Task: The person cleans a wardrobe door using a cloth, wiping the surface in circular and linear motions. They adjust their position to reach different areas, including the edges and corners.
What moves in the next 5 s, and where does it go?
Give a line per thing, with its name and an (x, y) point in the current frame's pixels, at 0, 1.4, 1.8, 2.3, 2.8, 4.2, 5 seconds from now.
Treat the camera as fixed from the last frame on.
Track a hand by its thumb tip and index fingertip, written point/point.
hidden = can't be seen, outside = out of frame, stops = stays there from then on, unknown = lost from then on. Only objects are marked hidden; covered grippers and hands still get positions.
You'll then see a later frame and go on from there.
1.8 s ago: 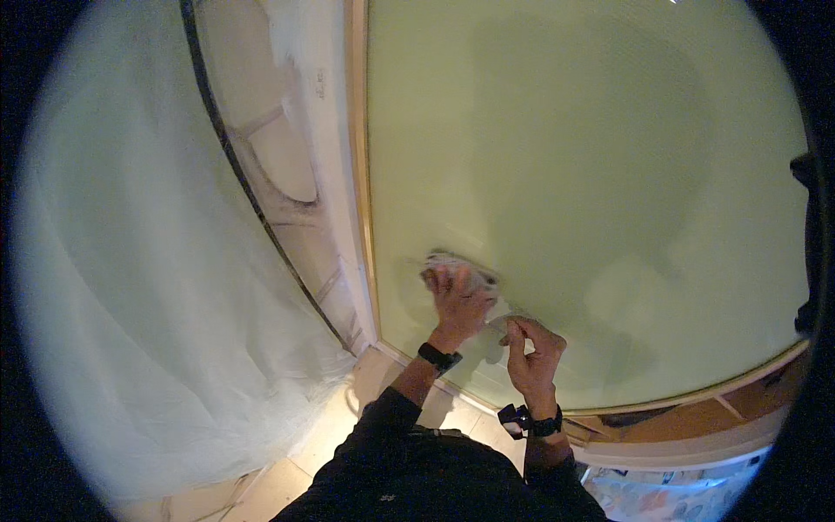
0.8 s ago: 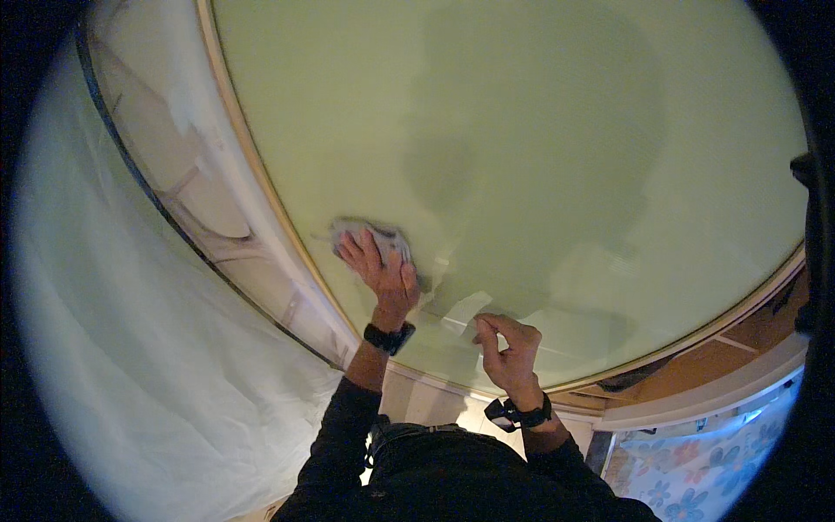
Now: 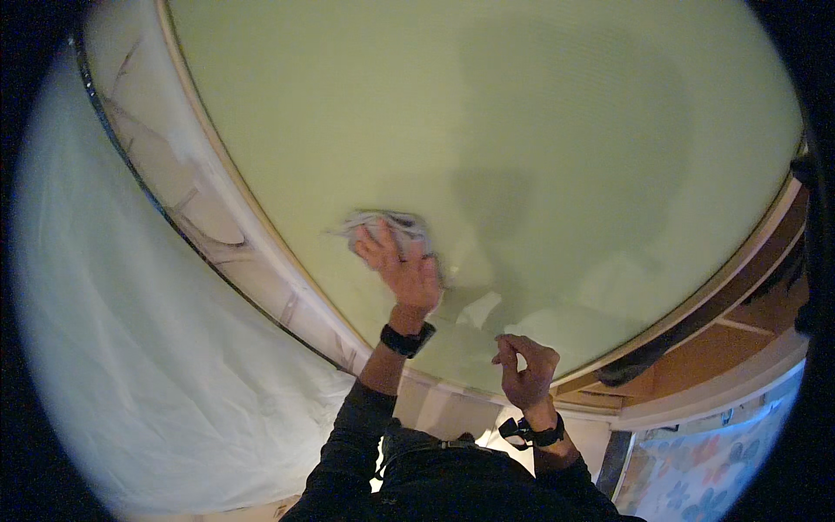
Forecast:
gray cleaning cloth: (389, 236) (516, 318) (597, 311) (593, 279) (592, 334) (719, 269) (623, 355)
left hand: (428, 260)/(419, 234) (517, 342)/(534, 329) (592, 344)/(612, 326) (592, 316)/(615, 297) (585, 363)/(606, 345) (713, 301)/(726, 288) (613, 377)/(630, 363)
right hand: (502, 343)/(499, 340) (554, 372)/(549, 369) (565, 369)/(561, 366) (558, 359)/(556, 355) (600, 358)/(595, 356) (661, 367)/(654, 362) (658, 383)/(650, 380)

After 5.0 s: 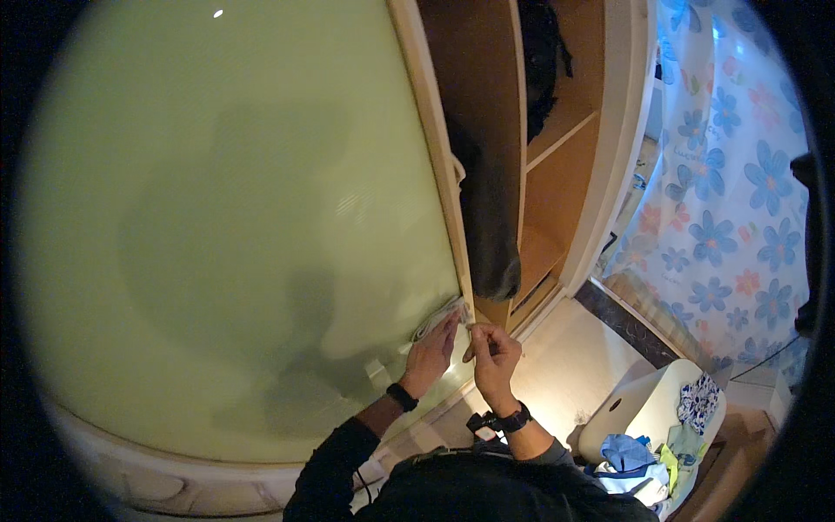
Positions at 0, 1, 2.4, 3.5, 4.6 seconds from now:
gray cleaning cloth: (441, 320) (391, 183) (317, 309) (251, 391) (195, 463)
left hand: (452, 342)/(454, 317) (431, 219)/(424, 181) (348, 321)/(340, 310) (282, 387)/(276, 388) (213, 451)/(191, 445)
right hand: (475, 329)/(468, 330) (443, 343)/(437, 345) (373, 358)/(369, 361) (342, 398)/(340, 400) (311, 450)/(310, 451)

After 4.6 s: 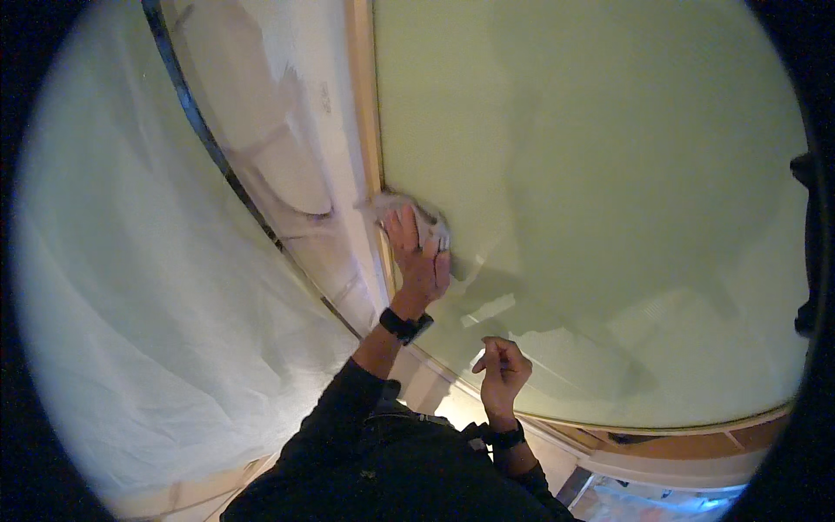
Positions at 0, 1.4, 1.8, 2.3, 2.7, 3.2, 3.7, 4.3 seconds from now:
gray cleaning cloth: (412, 223) (423, 289) (450, 287) (432, 302) (415, 313) (420, 312) (449, 313) (474, 323)
left hand: (444, 244)/(440, 218) (428, 283)/(419, 283) (449, 283)/(447, 288) (419, 293)/(420, 302) (412, 301)/(413, 306) (413, 300)/(408, 310) (441, 304)/(440, 311) (468, 316)/(461, 325)
right hand: (491, 341)/(485, 339) (455, 346)/(451, 348) (462, 303)/(448, 304) (439, 310)/(432, 310) (428, 315)/(421, 317) (429, 317)/(424, 314) (461, 327)/(455, 326) (486, 332)/(481, 338)

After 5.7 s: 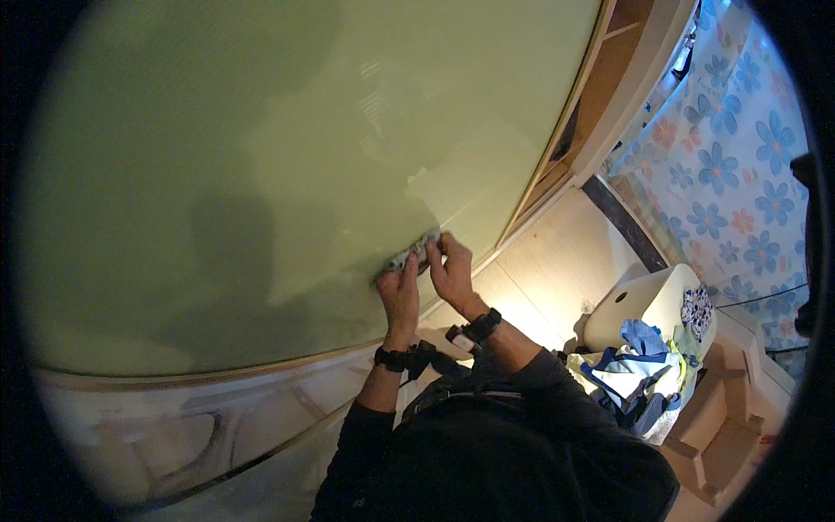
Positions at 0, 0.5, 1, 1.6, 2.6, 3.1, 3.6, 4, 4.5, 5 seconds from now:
gray cleaning cloth: (412, 254) (435, 258) (446, 220) (465, 194) (488, 203) (504, 163) (502, 189) (522, 139) (513, 175) (504, 186)
left hand: (410, 255)/(419, 255) (432, 259)/(437, 259) (445, 224)/(452, 226) (463, 201)/(472, 203) (487, 204)/(490, 209) (504, 166)/(510, 175) (501, 197)/(496, 200) (509, 189)/(516, 187) (498, 214)/(503, 216) (500, 239)/(499, 232)
right hand: (428, 244)/(432, 245) (445, 249)/(448, 253) (465, 208)/(468, 215) (484, 182)/(488, 190) (502, 192)/(502, 200) (520, 156)/(520, 165) (506, 188)/(511, 187) (511, 139)/(533, 127) (511, 176)/(519, 171) (504, 181)/(509, 180)

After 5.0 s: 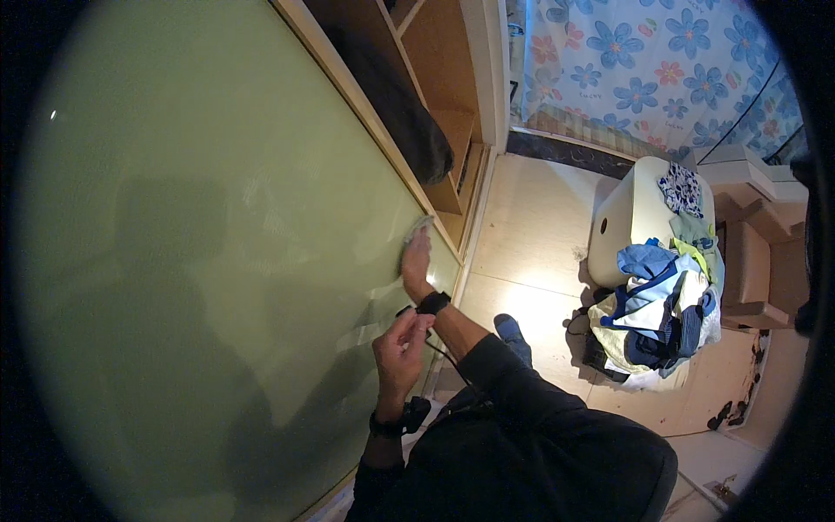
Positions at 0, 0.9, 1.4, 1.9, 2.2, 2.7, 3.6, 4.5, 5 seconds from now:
gray cleaning cloth: (416, 235) (389, 286) (426, 243) (396, 242) (413, 279) (390, 267) (391, 337) (398, 326) (398, 332)
left hand: (421, 321)/(420, 309) (386, 317)/(382, 304) (399, 326)/(395, 313) (372, 350)/(368, 337) (370, 354)/(368, 343) (356, 371)/(345, 355) (357, 389)/(346, 373) (413, 378)/(416, 377) (396, 340)/(402, 341)
right hand: (412, 233)/(419, 224) (373, 303)/(387, 275) (421, 238)/(426, 232) (392, 249)/(405, 222) (411, 274)/(421, 260) (394, 272)/(408, 249) (385, 335)/(398, 321) (395, 325)/(401, 314) (405, 328)/(409, 330)

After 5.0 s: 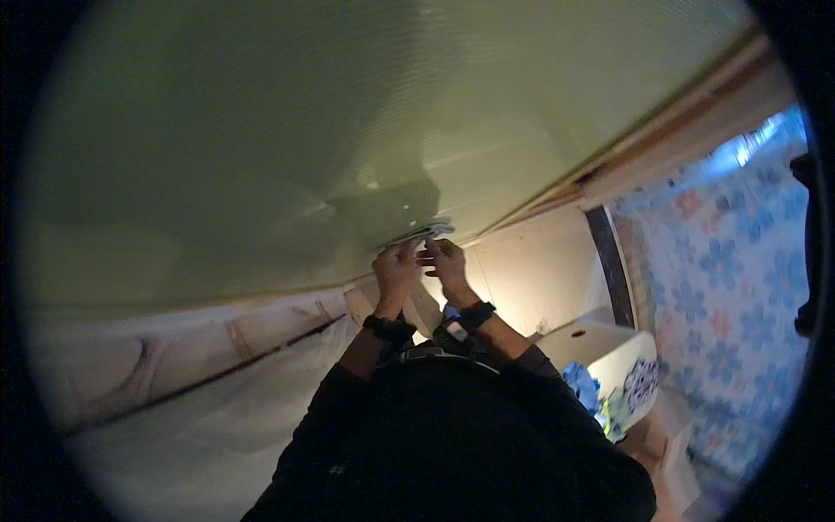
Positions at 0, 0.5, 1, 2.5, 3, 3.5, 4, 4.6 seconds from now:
gray cleaning cloth: (420, 236) (397, 234) (377, 249) (369, 253) (340, 266) (312, 280) (299, 288) (348, 285)
left hand: (415, 241)/(414, 246) (382, 245)/(379, 245) (377, 257)/(377, 254) (372, 257)/(372, 256) (342, 266)/(344, 269) (312, 284)/(311, 283) (305, 291)/(298, 292) (351, 281)/(348, 278)
right hand: (427, 240)/(425, 243) (395, 244)/(404, 247) (392, 251)/(389, 251) (383, 253)/(378, 256) (348, 272)/(344, 272) (319, 292)/(318, 285) (311, 307)/(302, 296) (353, 302)/(353, 294)

